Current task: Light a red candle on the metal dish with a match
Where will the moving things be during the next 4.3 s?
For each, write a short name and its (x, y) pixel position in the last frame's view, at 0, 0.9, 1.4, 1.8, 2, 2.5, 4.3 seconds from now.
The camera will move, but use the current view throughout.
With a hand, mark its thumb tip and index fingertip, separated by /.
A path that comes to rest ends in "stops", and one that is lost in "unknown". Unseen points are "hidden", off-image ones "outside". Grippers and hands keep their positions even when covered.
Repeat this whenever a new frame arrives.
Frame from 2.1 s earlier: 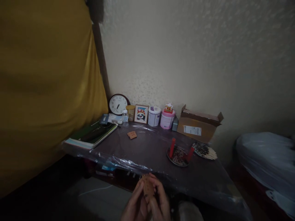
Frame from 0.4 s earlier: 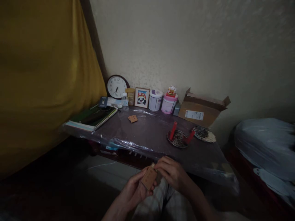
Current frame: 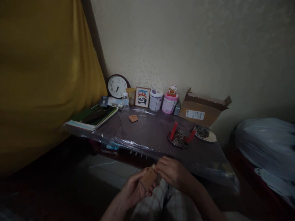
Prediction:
small brown matchbox: (149, 178) (149, 176) (150, 177) (151, 176) (150, 176) (150, 175) (155, 171)
left hand: (146, 170)/(154, 174) (146, 169)/(155, 168) (146, 170)/(153, 163) (147, 170)/(154, 161) (146, 170)/(153, 161) (146, 169)/(152, 160) (148, 164)/(154, 162)
right hand: (156, 170)/(156, 174) (160, 164)/(157, 163) (164, 159)/(164, 163) (163, 162)/(163, 165) (163, 163)/(163, 166) (169, 158)/(169, 160) (157, 178)/(162, 164)

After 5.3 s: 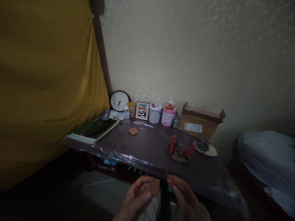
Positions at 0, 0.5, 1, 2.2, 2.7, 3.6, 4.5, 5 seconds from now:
small brown matchbox: (153, 187) (153, 186) (154, 188) (154, 173) (154, 170) (153, 166) (152, 166) (148, 165)
wooden matchstick: hidden hidden (164, 185) (161, 171) (164, 166) (171, 158) (172, 156) (175, 155)
left hand: (150, 193)/(152, 180) (150, 192)/(153, 182) (152, 193)/(154, 185) (150, 175)/(152, 170) (152, 169)/(153, 165) (150, 166)/(150, 163) (149, 166)/(150, 163) (144, 166)/(146, 163)

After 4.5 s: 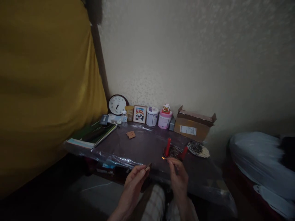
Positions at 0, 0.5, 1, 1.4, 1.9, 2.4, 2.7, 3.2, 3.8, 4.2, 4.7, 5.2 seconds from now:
small brown matchbox: (147, 169) (143, 168) (142, 168) (142, 168) (142, 169) (142, 168) (143, 168) (142, 168) (141, 168) stops
wooden matchstick: (166, 159) (169, 158) (174, 157) (171, 156) (173, 155) (175, 153) (176, 150) (179, 144) (177, 140) (176, 139) (174, 139) (173, 139)
left hand: (145, 169)/(146, 167) (140, 169)/(142, 166) (140, 170)/(142, 166) (140, 170)/(142, 167) (139, 170)/(141, 167) (139, 169)/(141, 167) (140, 170)/(142, 167) (140, 169)/(142, 166) (138, 168)/(141, 165) (138, 167)/(141, 165) stops
right hand: (170, 162)/(169, 162) (174, 160)/(173, 161) (176, 159)/(174, 161) (176, 159)/(175, 160) (177, 157)/(175, 157) (180, 155)/(179, 156) (181, 154)/(180, 155) (183, 147)/(182, 148) (181, 144)/(182, 144) (180, 142)/(179, 143) (178, 142)/(177, 143) (177, 141)/(176, 143)

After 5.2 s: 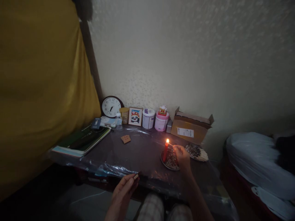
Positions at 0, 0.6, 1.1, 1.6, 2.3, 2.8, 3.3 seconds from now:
small brown matchbox: (136, 177) (135, 178) (135, 177) (134, 178) (128, 182) (131, 184) (131, 183)
wooden matchstick: (171, 144) (171, 144) (171, 144) (195, 142) (151, 158) (200, 159) (242, 165)
left hand: (133, 178)/(136, 176) (132, 178)/(135, 175) (132, 178)/(135, 175) (131, 178)/(133, 176) (126, 179)/(128, 177) (130, 178)/(131, 176) (129, 179)/(131, 177)
right hand: (174, 147)/(173, 148) (174, 146)/(173, 147) (175, 146)/(174, 147) (185, 144)/(182, 152) (156, 159)/(157, 163) (209, 164)/(209, 170) (238, 169)/(233, 173)

